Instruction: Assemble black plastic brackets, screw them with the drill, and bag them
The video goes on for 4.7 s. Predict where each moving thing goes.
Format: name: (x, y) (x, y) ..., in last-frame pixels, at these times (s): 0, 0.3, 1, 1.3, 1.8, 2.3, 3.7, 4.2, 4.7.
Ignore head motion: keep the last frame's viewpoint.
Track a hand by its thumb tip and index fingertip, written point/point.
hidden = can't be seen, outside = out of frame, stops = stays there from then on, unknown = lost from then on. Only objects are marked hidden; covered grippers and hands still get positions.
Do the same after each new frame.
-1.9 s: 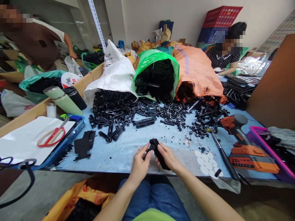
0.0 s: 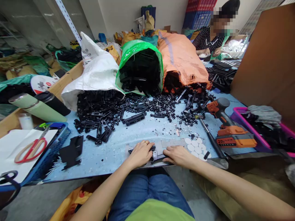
black plastic bracket base: (141, 149) (139, 151) (151, 147) (151, 147) (151, 147) (151, 148) hidden hidden (158, 166)
long black forked arm: (160, 160) (157, 154) (166, 152) (172, 151) (172, 151) (172, 151) hidden hidden hidden
left hand: (153, 151)/(155, 145) (158, 159)/(153, 148) (158, 111)/(158, 110) (155, 110)/(156, 110) (131, 143)/(135, 141) (138, 149)/(143, 145) unknown
right hand: (164, 162)/(168, 157) (162, 156)/(164, 153) (170, 155)/(170, 151) (176, 116)/(176, 117) (177, 111)/(177, 109) (164, 139)/(163, 138) unknown

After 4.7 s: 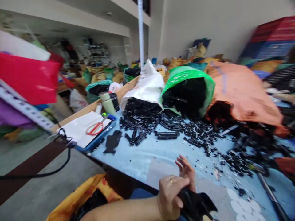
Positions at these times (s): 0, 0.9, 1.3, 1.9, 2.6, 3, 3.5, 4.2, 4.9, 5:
black plastic bracket base: (195, 203) (166, 141) stops
black plastic bracket base: hidden (172, 119) (178, 168) (182, 173) (184, 169) (188, 168) (195, 177) (185, 199) outside hidden
short black plastic link: hidden (141, 137) (143, 141) (168, 162) (178, 162) (177, 167) (179, 176) (175, 193) hidden hidden
left hand: (176, 199)/(187, 179) (143, 139)/(141, 139) (145, 143)/(143, 141) (172, 163)/(173, 155) (176, 164)/(180, 155) (178, 162)/(182, 162) (180, 171)/(180, 181) (188, 204)/(179, 204) (182, 188)/(182, 178) (174, 180)/(175, 171)

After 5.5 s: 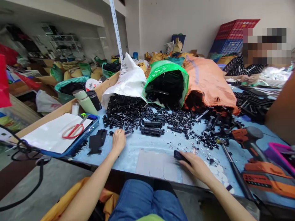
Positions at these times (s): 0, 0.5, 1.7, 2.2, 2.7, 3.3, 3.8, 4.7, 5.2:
black plastic bracket base: (183, 158) (167, 157) (157, 156) (153, 157) (153, 157) (153, 158) (170, 159) (164, 157) (165, 158)
short black plastic link: (127, 132) (155, 149) hidden hidden hidden hidden (161, 169) (158, 165) (158, 165)
long black forked arm: hidden hidden (210, 114) (186, 159) (174, 169) (173, 163) (182, 165) (185, 167) (185, 167)
left hand: (127, 135)/(127, 132) (158, 149)/(160, 141) (163, 160)/(168, 158) (163, 160)/(165, 155) (164, 160)/(167, 156) (169, 168)/(166, 158) (190, 144)/(190, 141) (156, 151)/(154, 153) (157, 152)/(153, 150)
right hand: (181, 161)/(178, 152) (166, 146)/(162, 138) (202, 120)/(209, 117) (184, 158)/(184, 151) (180, 175)/(178, 170) (176, 166)/(176, 164) (185, 170)/(184, 165) (183, 154)/(181, 152) (180, 159)/(176, 158)

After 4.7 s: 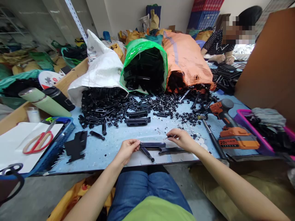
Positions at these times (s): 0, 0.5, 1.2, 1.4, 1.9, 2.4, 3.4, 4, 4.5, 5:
black plastic bracket base: (153, 145) (153, 145) (154, 147) (153, 146) (157, 174) (144, 142) (135, 127) stops
long black forked arm: (173, 150) (173, 150) (166, 151) (166, 151) (173, 172) hidden hidden hidden hidden hidden
black plastic bracket base: hidden hidden hidden hidden hidden hidden (161, 141) (151, 140) (153, 139) (159, 136)
short black plastic link: hidden hidden hidden hidden hidden hidden (122, 122) (140, 139) (143, 141) (142, 145)
left hand: (142, 142)/(141, 144) (144, 142)/(141, 140) (164, 155)/(161, 144) (163, 156)/(162, 144) (146, 165)/(154, 172) (147, 152)/(146, 136) (124, 124)/(123, 118) (138, 141)/(141, 134) (142, 145)/(145, 137) (144, 144)/(146, 138)
right hand: (170, 138)/(168, 136) (167, 143)/(163, 143) (170, 154)/(164, 145) (170, 153)/(165, 144) (178, 161)/(172, 166) (143, 118)/(142, 113) (174, 136)/(171, 131) (148, 135)/(146, 129) (153, 143)/(150, 130) (157, 139)/(159, 128)

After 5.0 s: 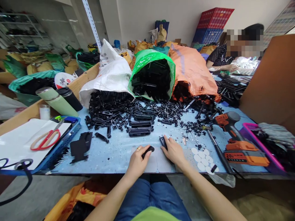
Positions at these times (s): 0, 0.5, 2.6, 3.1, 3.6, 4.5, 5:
black plastic bracket base: (164, 144) (158, 147) hidden hidden (153, 150) (156, 155) (152, 155)
short black plastic link: (147, 152) (151, 147) hidden hidden (146, 156) hidden hidden
long black forked arm: hidden hidden hidden hidden (186, 102) (170, 153) (168, 165)
right hand: (162, 146)/(164, 136) (159, 151)/(155, 140) (187, 83)/(189, 86) unknown

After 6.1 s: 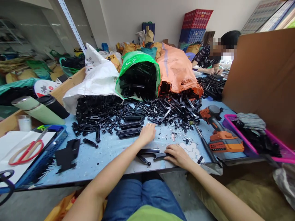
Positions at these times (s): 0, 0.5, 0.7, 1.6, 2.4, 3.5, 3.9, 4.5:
black plastic bracket base: (148, 151) (148, 151) (148, 151) (146, 153) (154, 187) hidden hidden hidden
long black forked arm: (161, 157) (169, 156) (169, 156) (169, 156) (172, 180) hidden hidden hidden
black plastic bracket base: hidden hidden hidden hidden hidden (143, 96) (153, 142) (148, 150)
short black plastic link: hidden hidden hidden hidden hidden hidden (128, 144) (140, 151)
left hand: (156, 132)/(157, 127) (160, 118)/(158, 117) (152, 120)/(152, 120) (133, 150)/(135, 154) (144, 175)/(152, 178) (108, 110)/(109, 110) (130, 144)/(129, 141) (141, 155)/(143, 145)
right hand: (166, 159)/(164, 154) (173, 135)/(173, 134) (176, 127)/(175, 126) (160, 151)/(157, 150) (167, 171)/(164, 172) (146, 100)/(145, 100) (152, 148)/(152, 139) (148, 150)/(143, 141)

